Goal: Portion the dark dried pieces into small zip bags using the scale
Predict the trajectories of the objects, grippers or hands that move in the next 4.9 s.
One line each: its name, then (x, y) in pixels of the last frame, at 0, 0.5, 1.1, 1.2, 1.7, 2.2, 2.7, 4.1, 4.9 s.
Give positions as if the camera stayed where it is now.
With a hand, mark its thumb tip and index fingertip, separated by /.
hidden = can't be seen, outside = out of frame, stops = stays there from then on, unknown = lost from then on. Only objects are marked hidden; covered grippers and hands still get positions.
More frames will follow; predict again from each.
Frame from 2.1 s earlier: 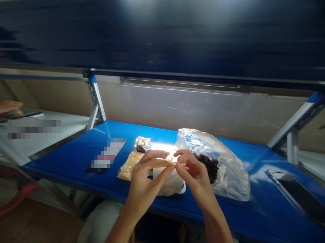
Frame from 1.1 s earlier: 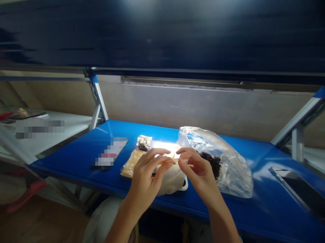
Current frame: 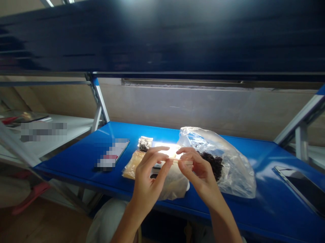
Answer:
empty clear zip bag: (175, 180) (180, 171) (140, 153) (141, 160) (138, 161) (140, 163) (142, 163) (141, 163) (146, 161)
left hand: (168, 160)/(172, 163) (179, 172)/(175, 153) (138, 151)/(132, 144) (138, 154)/(133, 147) (128, 155)/(127, 150) (138, 159)/(132, 154) (145, 161)/(136, 154) (144, 162)/(135, 154) (145, 165)/(143, 155)
right hand: (178, 161)/(178, 167) (184, 153)/(181, 157) (191, 153)/(186, 150) (191, 153)/(186, 150) (186, 155)/(182, 156) (185, 155)/(182, 157) (185, 155)/(181, 158) (185, 158)/(180, 157) (182, 158)/(178, 158)

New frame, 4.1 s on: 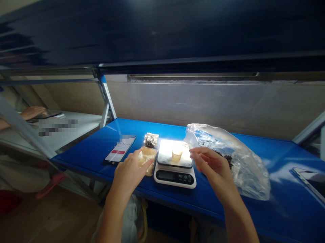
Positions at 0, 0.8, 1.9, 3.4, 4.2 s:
small zip bag for dark dried pieces: (150, 140) (150, 140) hidden (217, 148) (200, 161)
left hand: (150, 158)/(141, 150) (151, 160)/(149, 151) unknown
right hand: (192, 155)/(187, 154) (188, 155)/(184, 155) (246, 149)/(237, 145) (224, 149)/(217, 153) (197, 170)/(192, 160)

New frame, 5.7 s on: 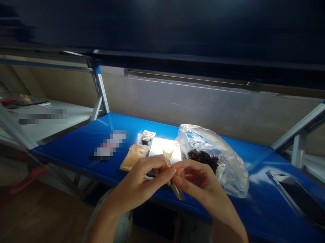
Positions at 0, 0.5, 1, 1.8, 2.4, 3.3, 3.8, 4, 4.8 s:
small zip bag for dark dried pieces: (175, 182) (177, 172) (178, 176) (176, 178) (171, 167) (173, 163) (179, 163) stops
left hand: (174, 169)/(170, 186) (174, 159)/(170, 175) (176, 162)/(172, 178) (174, 165)/(171, 178) (171, 162)/(164, 176) (170, 163)/(168, 174) (169, 169)/(165, 181) (164, 163)/(160, 176) (173, 161)/(177, 171)
right hand: (171, 179)/(168, 173) (172, 170)/(169, 161) (178, 169)/(171, 170) (174, 170)/(172, 173) (170, 168)/(165, 170) (175, 166)/(170, 168) (187, 160)/(184, 161) (187, 159)/(184, 160) (183, 161)/(172, 156)

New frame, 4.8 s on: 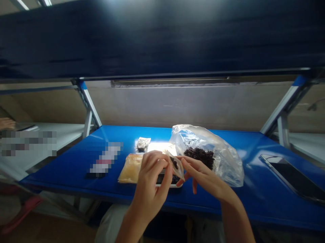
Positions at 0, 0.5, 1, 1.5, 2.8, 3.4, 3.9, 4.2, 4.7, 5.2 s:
small zip bag for dark dried pieces: (176, 167) (198, 145) (210, 143) (202, 145) (209, 144) stops
left hand: (169, 165)/(173, 174) (184, 169)/(190, 169) (204, 137)/(201, 129) (200, 135)/(199, 135) (206, 137)/(205, 138) (205, 138)/(206, 139) (205, 137)/(204, 136) (203, 136)/(204, 137) (207, 138)/(208, 139) (205, 136)/(204, 134)
right hand: (179, 162)/(169, 159) (200, 146)/(204, 135) (212, 144)/(214, 136) (211, 143)/(207, 141) (220, 142)/(218, 144) (217, 142)/(216, 144) (219, 142)/(218, 143) stops

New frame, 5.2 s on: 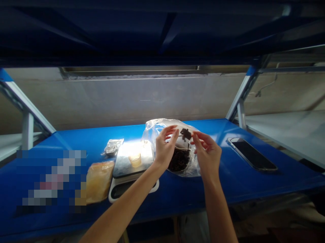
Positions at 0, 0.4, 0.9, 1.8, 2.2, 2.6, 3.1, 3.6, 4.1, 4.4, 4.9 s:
small zip bag for dark dried pieces: (185, 137) (185, 137) (184, 139) (183, 135) (184, 133) (184, 134) (177, 125) (175, 124) (180, 127) (182, 127) (180, 127)
left hand: (179, 130)/(178, 127) (179, 130)/(180, 131) (178, 130)/(179, 131) (179, 132)/(181, 131) (178, 131)/(181, 131) (176, 132)/(181, 131) (172, 131)/(176, 128) (171, 131)/(174, 128) (179, 134)/(176, 125) (183, 136)/(183, 127) (178, 132)/(180, 128)
right hand: (194, 133)/(192, 133) (193, 134)/(192, 134) (192, 134)/(191, 134) (188, 135)/(192, 130) (186, 136)/(187, 136) (186, 136)/(187, 137) (186, 137)/(188, 135) (183, 141)/(183, 141) (185, 137)/(184, 130) (185, 138)/(184, 124) (184, 138)/(181, 128)

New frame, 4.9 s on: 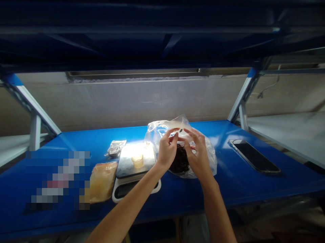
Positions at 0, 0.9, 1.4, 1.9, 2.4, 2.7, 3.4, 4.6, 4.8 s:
small zip bag for dark dried pieces: (181, 128) (181, 128) (180, 126) (179, 128) (176, 127) (175, 126) (180, 133) (155, 166) (151, 165)
left hand: (179, 133)/(182, 129) (175, 132)/(179, 130) (176, 133)/(180, 131) (174, 134)/(177, 132) (172, 131)/(174, 130) (172, 131)/(171, 127) (172, 136)/(173, 130) (145, 160)/(150, 163) (142, 164)/(145, 164)
right hand: (186, 139)/(183, 129) (183, 141)/(179, 133) (182, 141)/(179, 132) (180, 142)/(176, 138) (181, 144)/(179, 143) (184, 142)/(183, 141) (182, 143)/(182, 136) (160, 165)/(161, 154) (157, 159)/(159, 155)

